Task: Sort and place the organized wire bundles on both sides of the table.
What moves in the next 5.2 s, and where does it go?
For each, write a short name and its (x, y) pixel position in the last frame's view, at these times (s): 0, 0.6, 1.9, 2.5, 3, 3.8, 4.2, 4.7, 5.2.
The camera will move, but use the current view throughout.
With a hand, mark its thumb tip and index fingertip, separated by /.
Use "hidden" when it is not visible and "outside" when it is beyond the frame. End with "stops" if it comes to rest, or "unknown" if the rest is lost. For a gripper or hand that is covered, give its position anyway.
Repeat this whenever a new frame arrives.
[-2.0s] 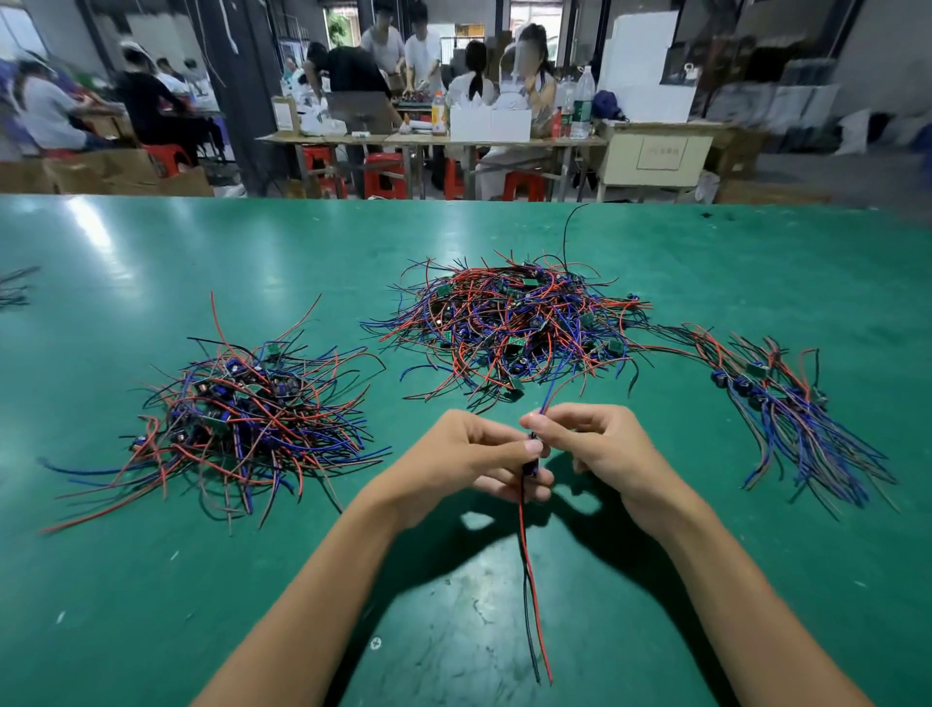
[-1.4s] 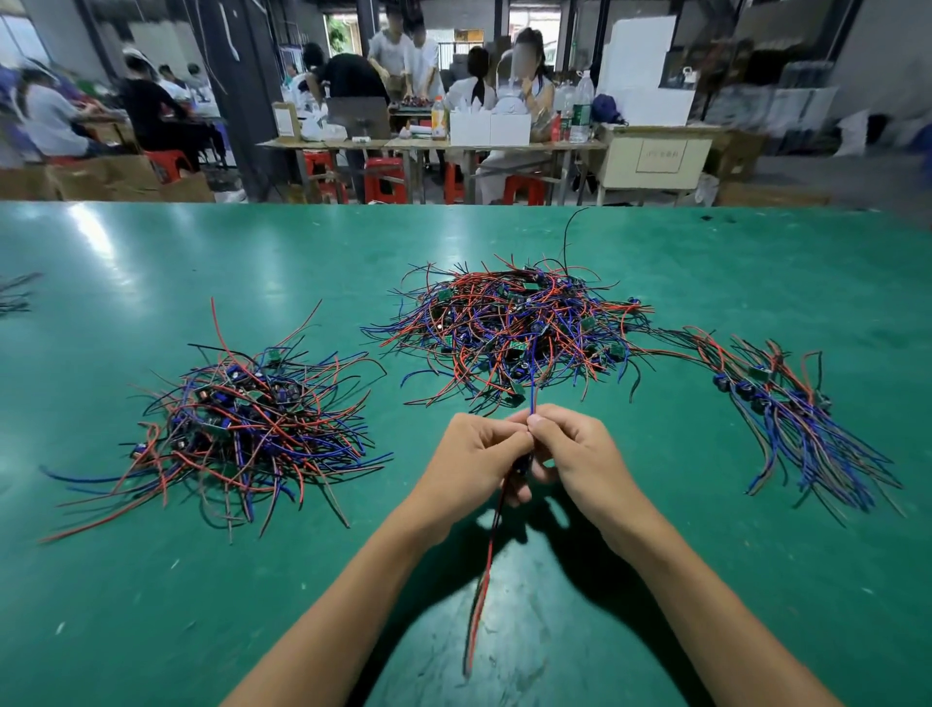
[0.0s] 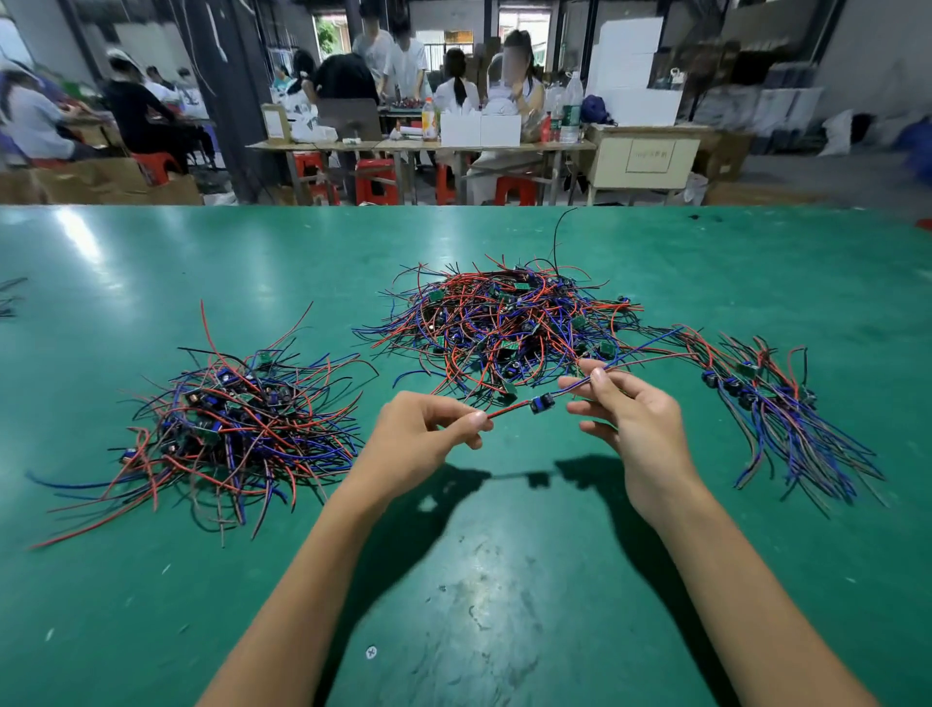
small circuit module with red, black and blue wires: (542, 404) (547, 402) (686, 313) hidden hidden hidden hidden hidden hidden
small circuit module with red, black and blue wires: hidden hidden hidden hidden (616, 371) (571, 445) (574, 402) (537, 397) (510, 404)
left hand: (483, 412)/(488, 427) (476, 400)/(468, 441) (446, 377)/(447, 384) (455, 407)/(467, 413) (461, 418)/(474, 421) (459, 407)/(472, 395) (471, 414)/(483, 405) (504, 395)/(517, 401) (494, 375)/(503, 381)
right hand: (593, 371)/(575, 368) (597, 365)/(590, 377) (737, 341)/(731, 347) (657, 378)/(655, 377) (620, 370)/(608, 384) (534, 448)/(545, 401) (565, 391)/(550, 393) (538, 403)/(520, 394) (492, 420)/(508, 379)

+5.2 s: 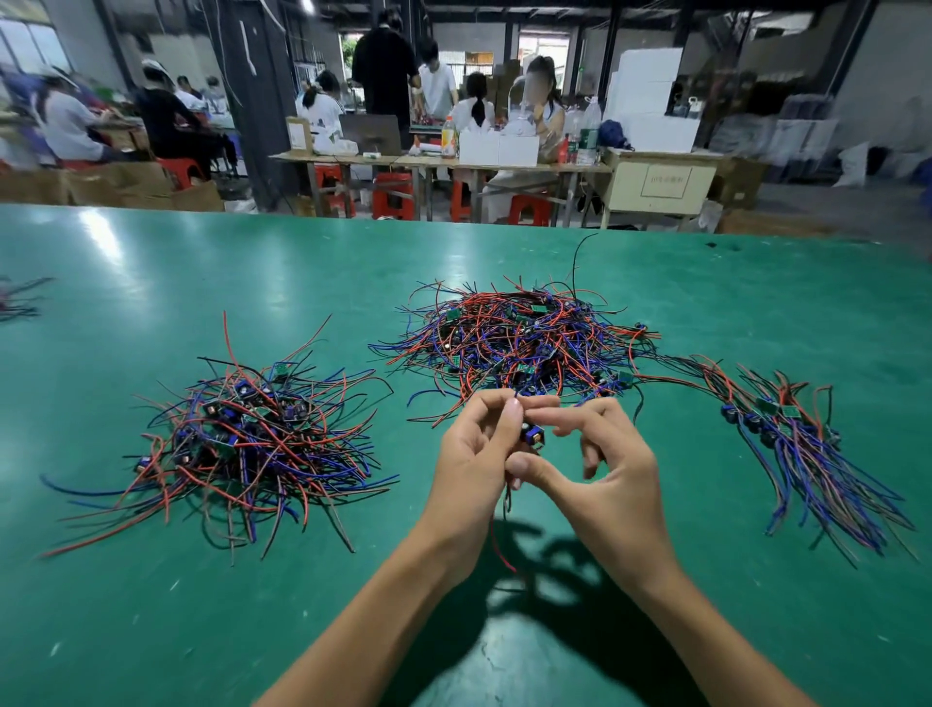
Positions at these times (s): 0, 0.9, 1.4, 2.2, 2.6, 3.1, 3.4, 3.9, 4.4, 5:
small circuit module with red, black and blue wires: hidden (537, 415) (566, 448) (559, 467) (556, 481) (533, 494) (545, 536) (542, 526) (512, 425) (547, 432)
left hand: (515, 403)/(524, 409) (423, 390)/(428, 368) (543, 448)/(539, 442) (551, 452)/(559, 447) (554, 470)/(576, 458) (547, 471)/(562, 491) (575, 518)/(573, 535) (577, 504)/(588, 524) (509, 405)/(516, 409) (540, 419)/(541, 426)
right hand: (514, 451)/(531, 409) (525, 412)/(532, 420) (572, 433)/(561, 434) (569, 439)/(555, 426) (571, 430)/(547, 430) (552, 444)/(522, 454) (600, 437)/(574, 433) (626, 417)/(597, 411) (514, 457)/(520, 438) (574, 416)/(550, 417)

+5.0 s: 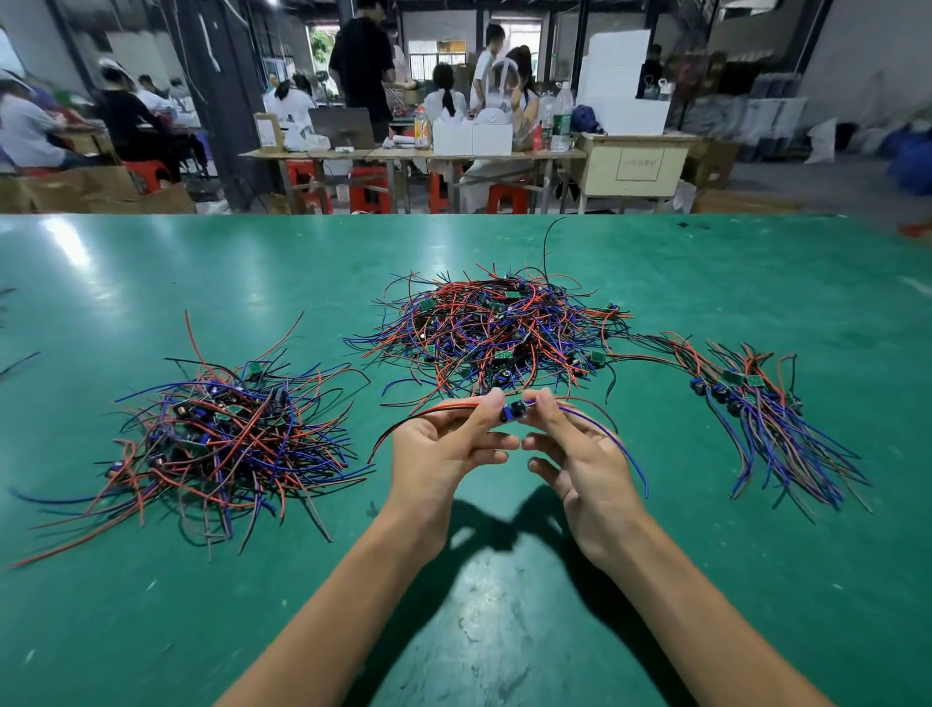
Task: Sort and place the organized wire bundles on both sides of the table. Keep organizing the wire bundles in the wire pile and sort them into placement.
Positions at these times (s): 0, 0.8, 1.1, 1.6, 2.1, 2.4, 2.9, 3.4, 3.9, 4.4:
small circuit module with red, black and blue wires: (513, 411) (518, 424) (523, 418) (573, 414) (540, 458) (522, 472) (512, 469) (510, 472) (534, 520) (512, 517)
left hand: (504, 399)/(507, 405) (507, 411)/(499, 412) (486, 398)/(469, 388) (441, 383)/(445, 358) (530, 430)/(548, 432) (527, 455)/(538, 438) (522, 437)/(538, 444) (520, 436)/(541, 450) (557, 491)/(569, 515) (538, 481)/(557, 500)
right hand: (538, 394)/(517, 396) (532, 398)/(527, 402) (542, 399)/(540, 396) (577, 386)/(570, 368) (536, 424)/(526, 396) (537, 402)/(510, 403) (516, 413)/(485, 418) (522, 424)/(484, 424) (574, 412)/(547, 414) (565, 392)/(533, 398)

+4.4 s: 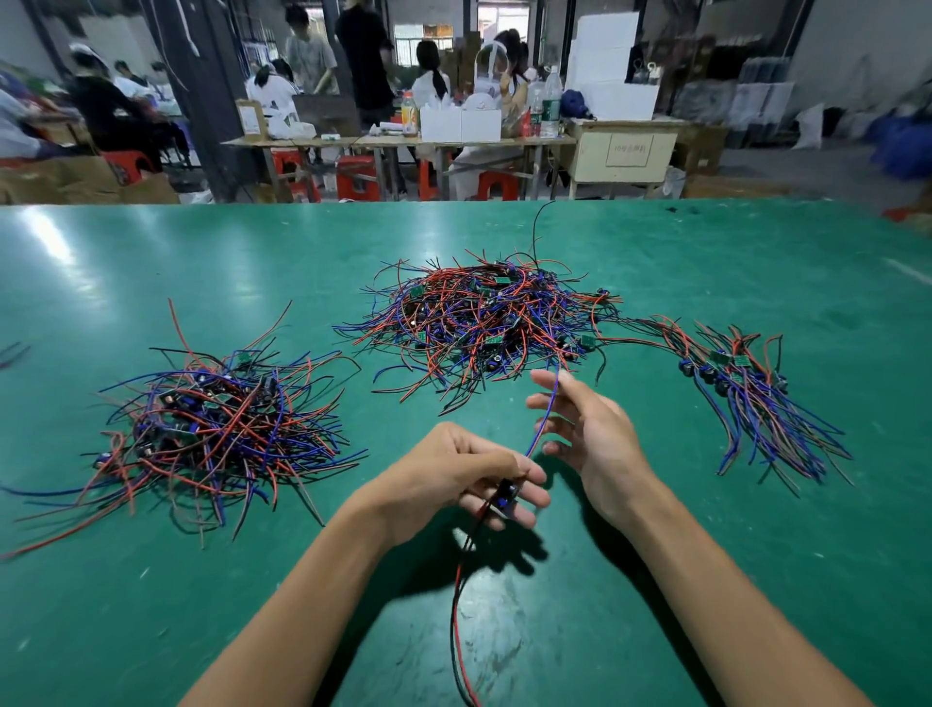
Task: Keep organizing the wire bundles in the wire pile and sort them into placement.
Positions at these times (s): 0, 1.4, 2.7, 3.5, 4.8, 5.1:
small circuit module with red, black and blue wires: (504, 497) (536, 399) hidden hidden hidden hidden
small circuit module with red, black and blue wires: hidden hidden (567, 353) (487, 462) (526, 404) (551, 384)
left hand: (529, 461)/(548, 479) (475, 408)/(488, 404) (448, 408)/(471, 406) (480, 425)/(486, 418) (498, 410)/(500, 411) (491, 429)/(484, 427)
right hand: (555, 373)/(524, 380) (553, 373)/(545, 372) (555, 347)/(561, 345) (467, 467)/(476, 472) (541, 405)/(518, 394) (560, 386)/(540, 377)

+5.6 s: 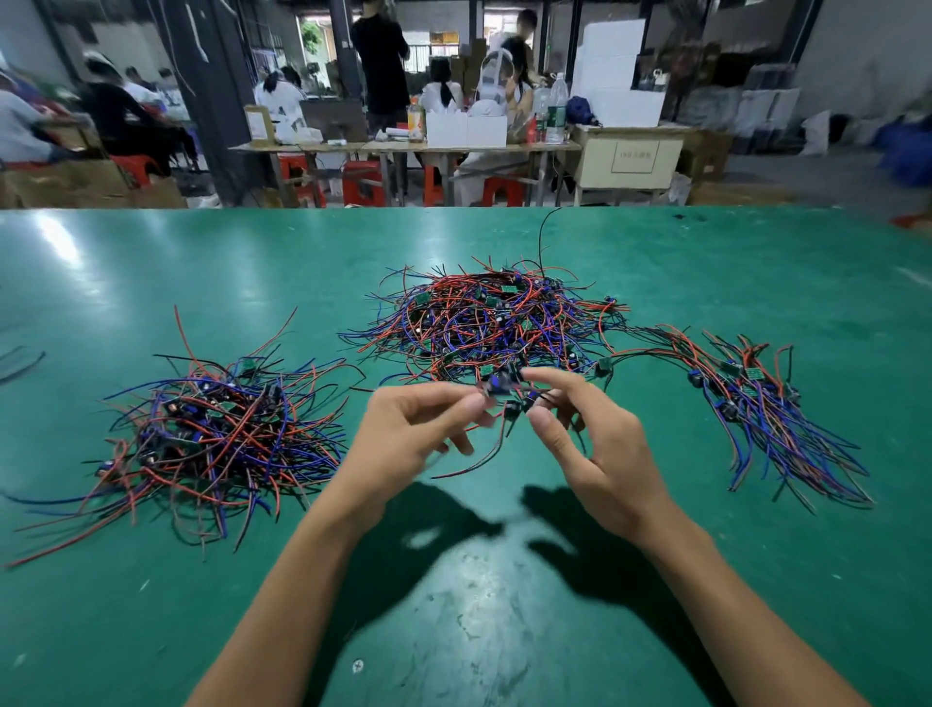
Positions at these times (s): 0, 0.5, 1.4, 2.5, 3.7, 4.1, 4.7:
small circuit module with red, black and blue wires: (497, 383) (234, 374) hidden hidden hidden hidden hidden
small circuit module with red, black and blue wires: hidden hidden (529, 407) (558, 386) (426, 389) (402, 393) hidden
small circuit module with red, black and blue wires: hidden hidden hidden (487, 386) (487, 386) (487, 386) (508, 405)
left hand: (479, 400)/(491, 403) (227, 387)/(218, 380) (492, 420)/(494, 399) (473, 366)/(492, 348) (424, 381)/(440, 367) (419, 371)/(438, 346) (352, 371)/(347, 336)
right hand: (535, 409)/(528, 373) (492, 461)/(492, 452) (580, 365)/(550, 361) (575, 377)/(551, 411) (524, 427)/(524, 430) (472, 464)/(468, 450) (576, 378)/(573, 389)

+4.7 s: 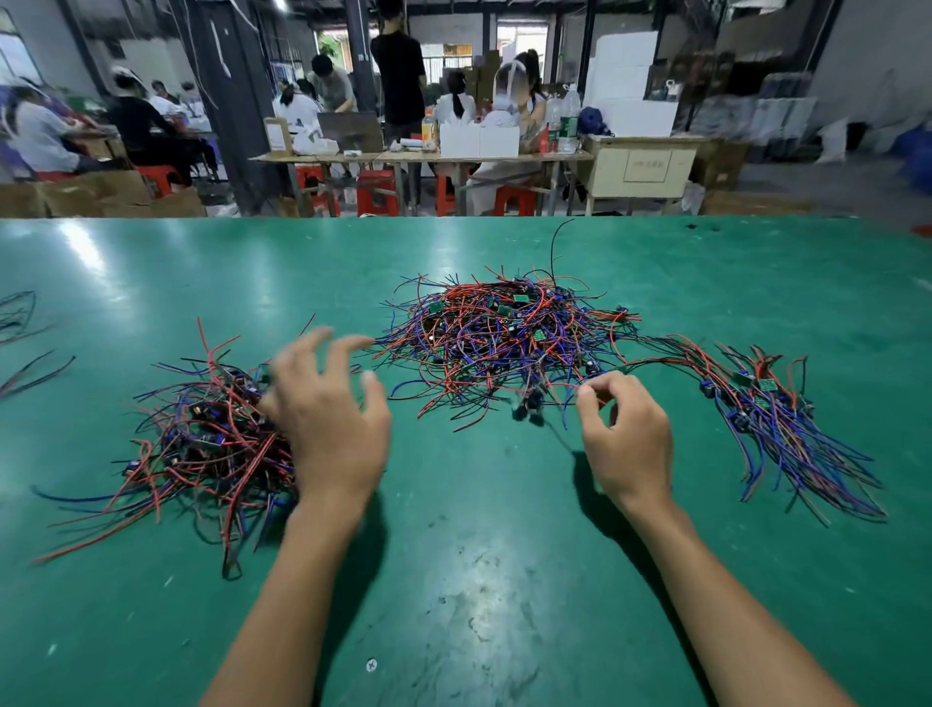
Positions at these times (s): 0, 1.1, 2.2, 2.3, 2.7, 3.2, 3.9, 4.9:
small circuit module with red, black and blue wires: (533, 399) (468, 374) hidden hidden hidden hidden hidden hidden
small circuit module with red, black and blue wires: (520, 413) (518, 443) (527, 417) (520, 420) (524, 418) (527, 413) (525, 445) (519, 486)
left hand: (368, 378)/(364, 343) (471, 387)/(488, 371) (405, 358)/(402, 324) (478, 398)/(484, 360) (494, 416)/(501, 387) (489, 420)/(501, 427) (517, 430)/(531, 421) (539, 464)/(546, 484)
right hand: (587, 387)/(584, 398) (521, 397)/(532, 370) (512, 426)/(508, 409) (506, 434)/(501, 409) (524, 403)/(507, 380) (533, 394)/(532, 375) (523, 405)/(508, 400) (556, 401)/(534, 405)

